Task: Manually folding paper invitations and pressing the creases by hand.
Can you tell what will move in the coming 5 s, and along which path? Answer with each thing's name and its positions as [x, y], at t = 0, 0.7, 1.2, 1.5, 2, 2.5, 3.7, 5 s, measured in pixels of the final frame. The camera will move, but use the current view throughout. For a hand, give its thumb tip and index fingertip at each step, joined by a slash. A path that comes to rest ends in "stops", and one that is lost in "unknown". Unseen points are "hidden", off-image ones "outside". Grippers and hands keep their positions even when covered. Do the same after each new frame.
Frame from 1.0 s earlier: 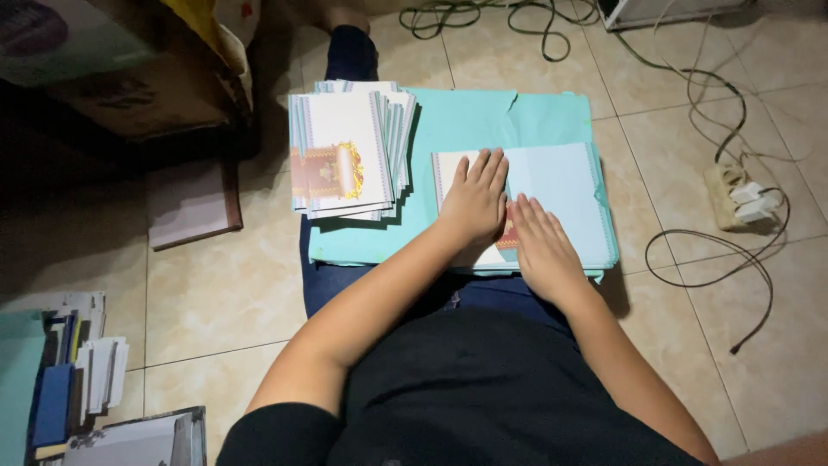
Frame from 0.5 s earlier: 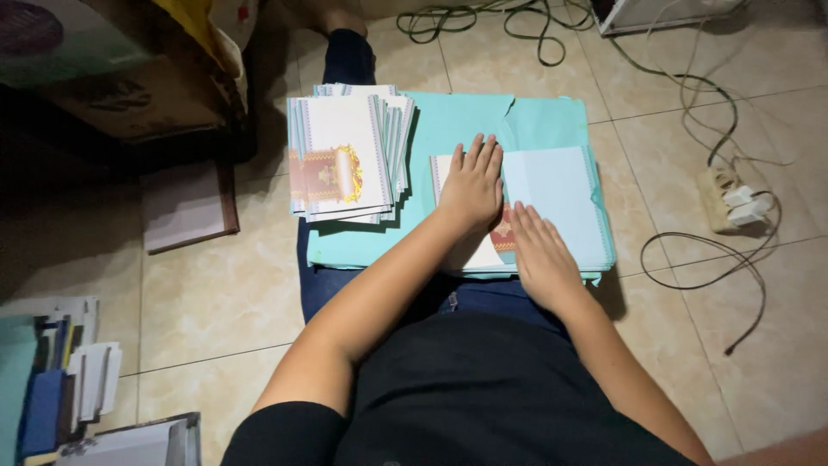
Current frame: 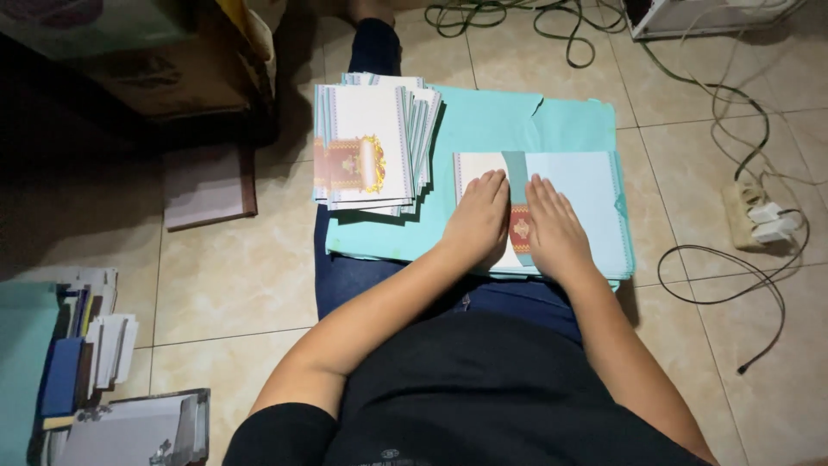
cream invitation with teal border and gold ornament: [499, 212] [499, 208] [496, 211] [494, 210] [489, 206] [486, 209] [495, 212] [405, 152]
left hand: [505, 213]/[507, 178] [522, 205]/[525, 188] [523, 211]/[532, 173] [518, 207]/[526, 177] [509, 205]/[514, 171] [514, 204]/[515, 170] [529, 241]/[534, 200] [390, 175]/[385, 149]
right hand: [533, 216]/[528, 184] [548, 238]/[558, 188] [525, 246]/[527, 220] [529, 237]/[521, 206] [523, 201]/[520, 169] [525, 235]/[519, 202] [544, 225]/[542, 191] [552, 229]/[555, 198]

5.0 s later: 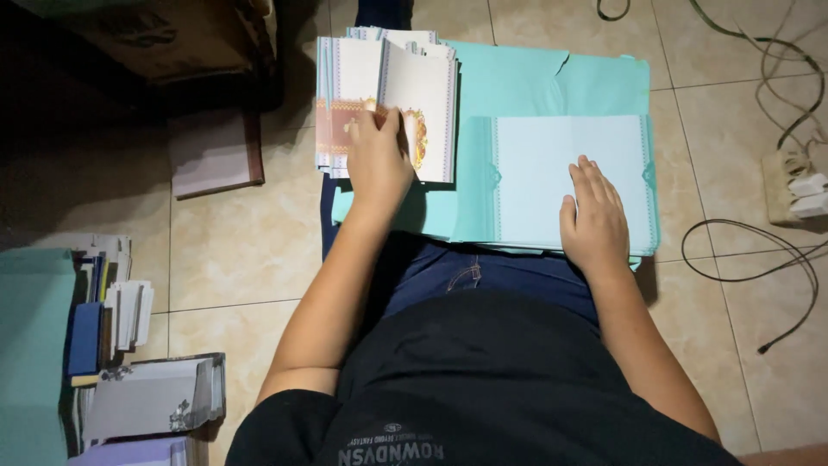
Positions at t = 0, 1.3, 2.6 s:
cream invitation with teal border and pale blue inside: [559, 181] [580, 179] [574, 184]
left hand: [397, 140]/[392, 111] [518, 148]/[523, 122] [548, 148]/[540, 108]
right hand: [569, 201]/[574, 167] [551, 232]/[550, 196] [571, 204]/[565, 165]

